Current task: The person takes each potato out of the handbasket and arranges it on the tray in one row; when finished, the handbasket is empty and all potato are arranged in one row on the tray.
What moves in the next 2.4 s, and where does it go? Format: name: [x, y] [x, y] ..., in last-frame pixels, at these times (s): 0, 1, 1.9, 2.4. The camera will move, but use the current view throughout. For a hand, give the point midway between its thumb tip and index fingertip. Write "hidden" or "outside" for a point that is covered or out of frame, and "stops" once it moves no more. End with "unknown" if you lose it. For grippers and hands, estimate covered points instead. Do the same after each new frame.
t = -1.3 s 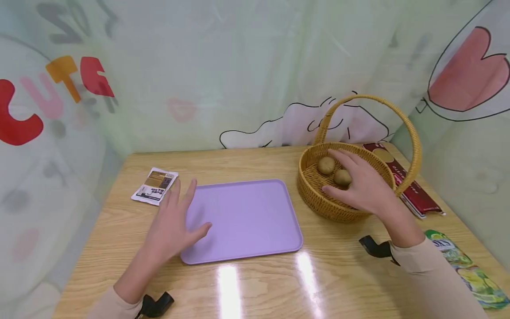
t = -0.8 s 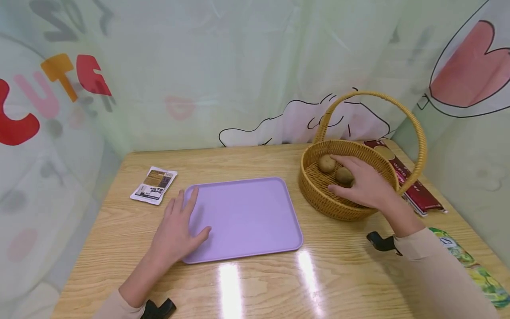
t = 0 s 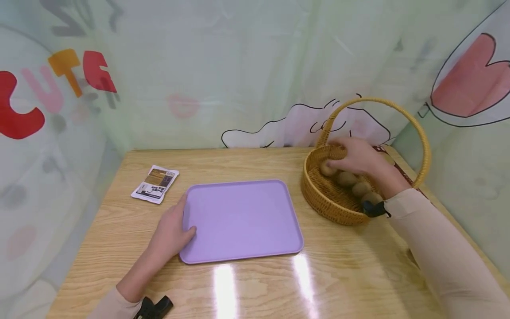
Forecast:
round tan potato: [327, 168] [328, 166] [331, 159] [322, 154]
left hand: [201, 210] [198, 209] [200, 220] [200, 217]
right hand: [339, 152] [335, 162] [340, 157] [331, 154]

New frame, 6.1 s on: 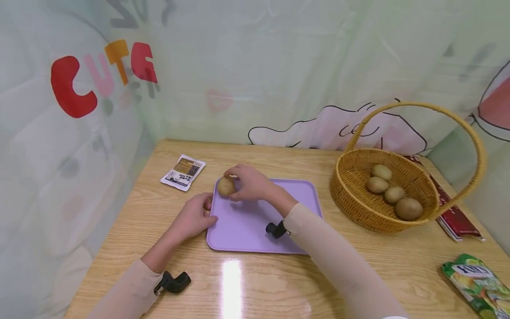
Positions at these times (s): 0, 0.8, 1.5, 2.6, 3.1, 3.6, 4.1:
small tan potato: [377, 184] [377, 184] [377, 184] [377, 184] [375, 184] [370, 187] [366, 183]
right hand: [239, 186] [280, 172] [316, 166] [384, 171] [382, 178] [377, 185] [374, 183]

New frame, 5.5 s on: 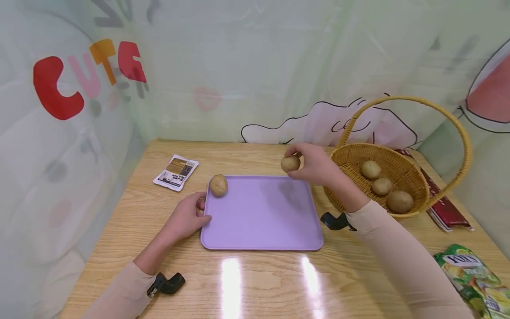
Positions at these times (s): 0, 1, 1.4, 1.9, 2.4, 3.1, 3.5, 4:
small tan potato: [290, 164] [246, 176] [237, 181] stops
right hand: [300, 166] [255, 177] [246, 182] [246, 183] [260, 178] [299, 166] [325, 153] [349, 147]

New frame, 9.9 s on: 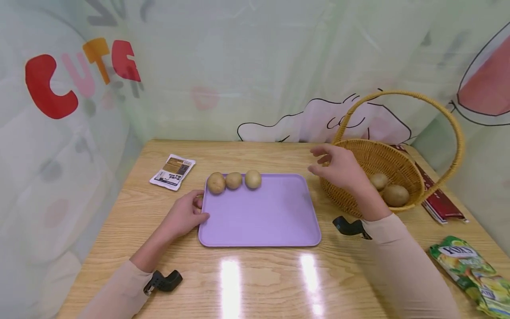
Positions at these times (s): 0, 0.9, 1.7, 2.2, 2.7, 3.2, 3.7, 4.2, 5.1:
small tan potato: [379, 181] [376, 178] [370, 173] [348, 157] [305, 164] [274, 178] [271, 180] stops
right hand: [322, 160] [378, 174] [374, 173] [353, 157] [310, 165] [280, 179] [276, 181] [277, 181] [298, 170]

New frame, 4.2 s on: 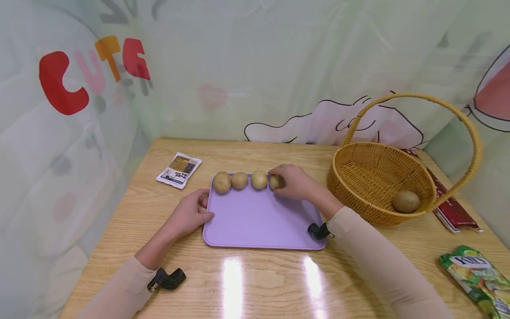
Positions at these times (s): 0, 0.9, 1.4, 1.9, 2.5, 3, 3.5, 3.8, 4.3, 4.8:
large brown potato: [406, 201] [406, 201] [406, 201] hidden hidden [402, 202] [401, 199] [400, 196] [374, 166] [330, 165]
right hand: [283, 182] [305, 172] [335, 171] [373, 180] [395, 189] [405, 203] unknown

